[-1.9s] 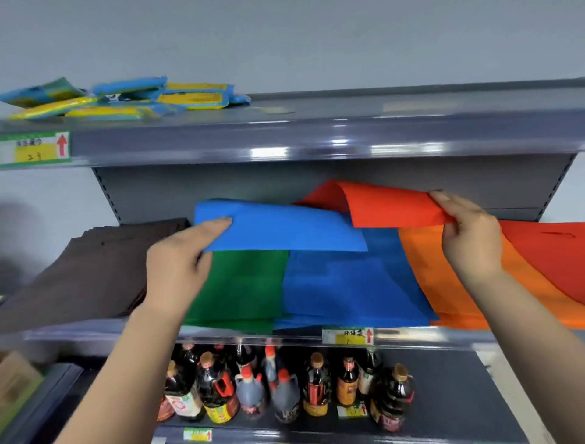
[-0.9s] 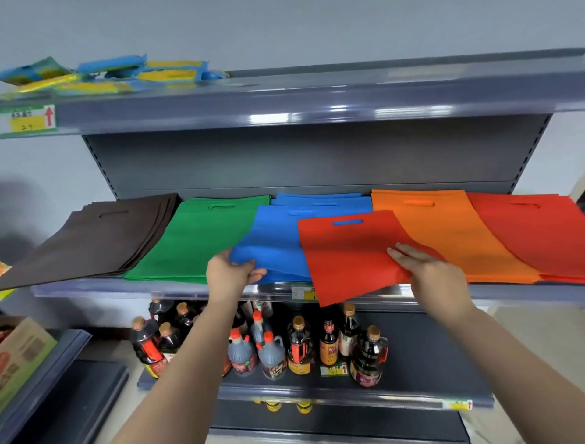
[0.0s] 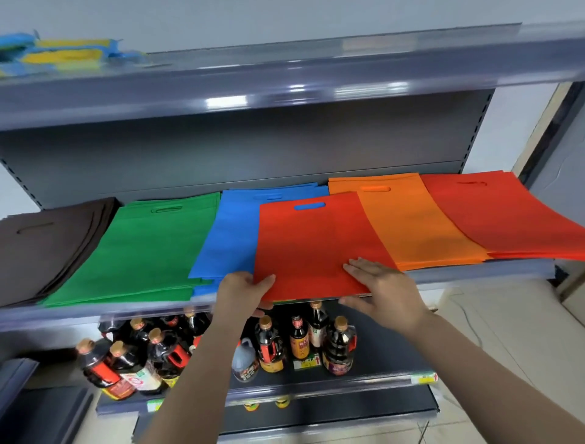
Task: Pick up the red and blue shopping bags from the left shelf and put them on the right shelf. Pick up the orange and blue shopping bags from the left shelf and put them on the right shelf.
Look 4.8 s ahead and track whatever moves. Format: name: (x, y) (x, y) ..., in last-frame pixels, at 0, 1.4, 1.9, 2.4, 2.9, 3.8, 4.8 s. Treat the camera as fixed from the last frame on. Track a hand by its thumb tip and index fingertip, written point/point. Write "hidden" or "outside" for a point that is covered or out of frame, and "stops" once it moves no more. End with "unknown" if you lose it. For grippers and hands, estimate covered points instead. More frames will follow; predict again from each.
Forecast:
red shopping bag: (318, 245) (516, 223) (507, 216) (507, 216) hidden hidden hidden
left hand: (271, 275)/(256, 290) (474, 244)/(457, 238) (477, 223)/(457, 222) (323, 213)/(308, 194) outside unknown
right hand: (338, 295)/(348, 271) outside outside (380, 186)/(372, 173) (76, 256)/(65, 231) outside outside

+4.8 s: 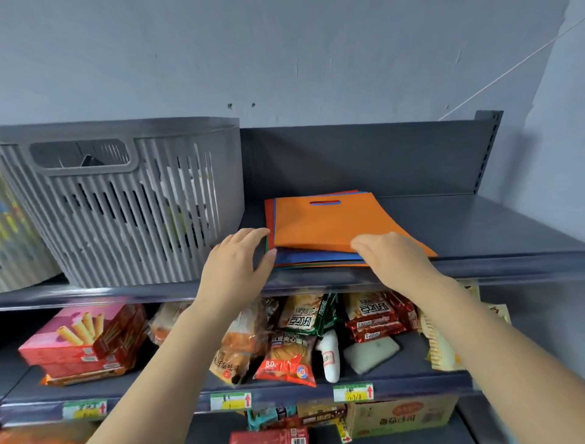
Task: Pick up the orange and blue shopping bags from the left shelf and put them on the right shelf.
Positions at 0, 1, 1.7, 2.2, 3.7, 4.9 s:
orange shopping bag: (334, 222) (349, 234) (348, 236) (398, 203) hidden hidden
blue shopping bag: (315, 257) (283, 231) (281, 238) (297, 209) hidden hidden
left hand: (275, 245)/(267, 226) (283, 251)/(272, 236) (277, 243)/(275, 246) (261, 244)/(258, 230) outside unknown
right hand: (360, 242)/(352, 244) (414, 226)/(420, 227) (422, 232)/(416, 231) (493, 253)/(495, 236) unknown

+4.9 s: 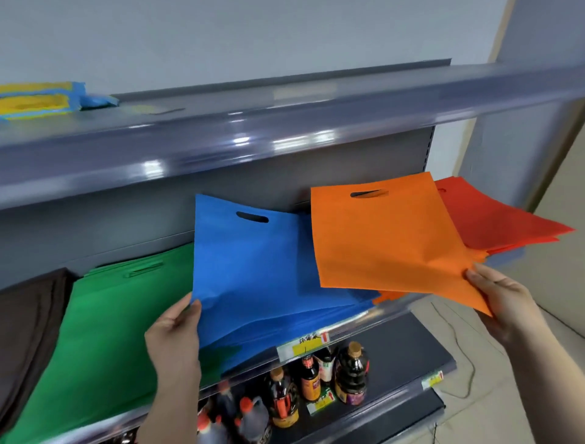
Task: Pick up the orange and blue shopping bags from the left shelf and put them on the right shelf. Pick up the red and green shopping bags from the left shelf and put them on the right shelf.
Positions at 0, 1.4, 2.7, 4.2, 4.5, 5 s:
orange shopping bag: (386, 238) (363, 229) stops
blue shopping bag: (265, 270) (296, 274) stops
left hand: (199, 305)/(194, 286) (271, 355)/(256, 338) unknown
right hand: (457, 271)/(455, 270) (320, 260)/(308, 251) unknown

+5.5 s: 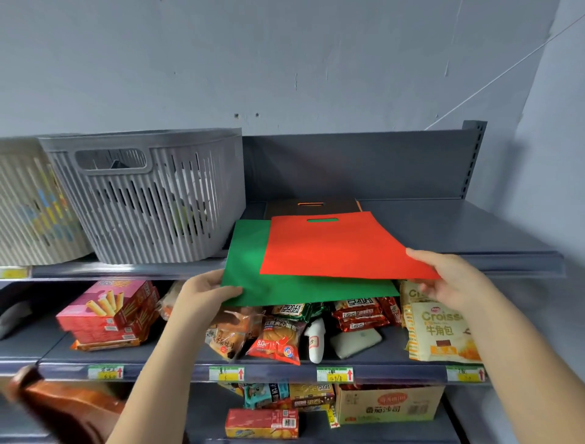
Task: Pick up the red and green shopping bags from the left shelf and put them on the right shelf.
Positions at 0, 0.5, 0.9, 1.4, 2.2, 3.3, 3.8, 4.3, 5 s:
red shopping bag: (334, 245) (331, 273) (329, 341) outside hidden hidden hidden hidden hidden
green shopping bag: (254, 265) (244, 285) (236, 324) (285, 375) outside hidden hidden hidden hidden
left hand: (238, 294)/(240, 274) (224, 310)/(237, 280) (198, 374)/(211, 327) (202, 398)/(215, 368) unknown
right hand: (400, 255)/(402, 257) (403, 293)/(394, 277) (432, 416)/(425, 371) outside unknown

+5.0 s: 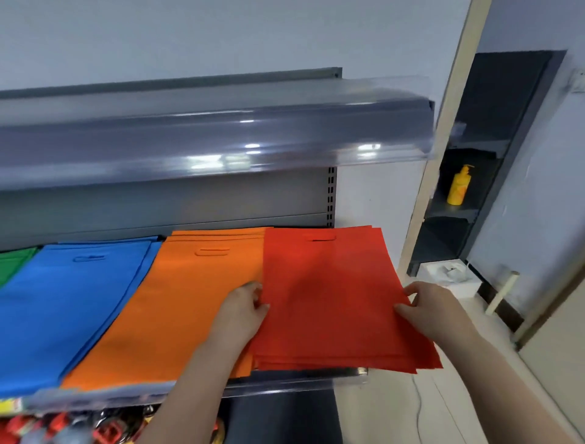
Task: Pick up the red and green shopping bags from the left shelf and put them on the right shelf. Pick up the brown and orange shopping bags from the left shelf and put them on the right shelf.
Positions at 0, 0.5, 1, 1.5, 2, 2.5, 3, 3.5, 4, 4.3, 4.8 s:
red shopping bag: (331, 298) (357, 284) hidden hidden hidden hidden hidden hidden hidden hidden hidden
left hand: (268, 302)/(264, 286) (141, 330)/(124, 299) outside unknown
right hand: (397, 301)/(403, 289) (243, 277)/(238, 261) outside unknown

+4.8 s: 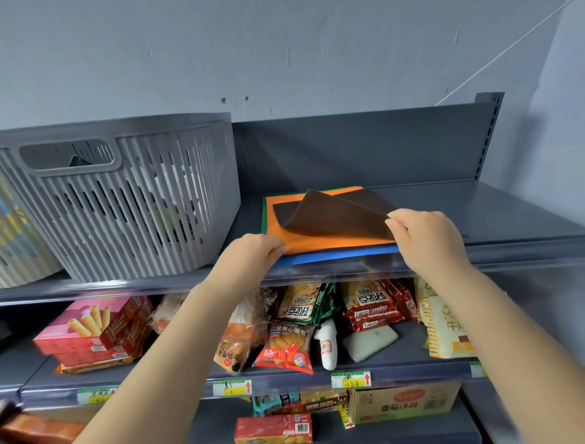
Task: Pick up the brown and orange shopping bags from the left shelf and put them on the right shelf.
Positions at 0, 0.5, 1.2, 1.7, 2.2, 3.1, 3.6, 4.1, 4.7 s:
brown shopping bag: (334, 215) (337, 229) (341, 232) (347, 227) (394, 246) hidden hidden hidden hidden
orange shopping bag: (306, 239) (266, 226) (274, 222) (274, 213) (277, 210) (535, 378) outside outside hidden
left hand: (283, 243)/(281, 247) (266, 242)/(256, 234) (289, 219)/(268, 217) (255, 217)/(265, 203) (240, 240)/(243, 227) (424, 388)/(440, 385) (499, 384)/(525, 379) (446, 341)/(459, 330) unknown
right hand: (392, 210)/(386, 208) (383, 232)/(381, 247) (386, 226)/(401, 208) (417, 205)/(411, 200) (481, 272)/(478, 257) unknown

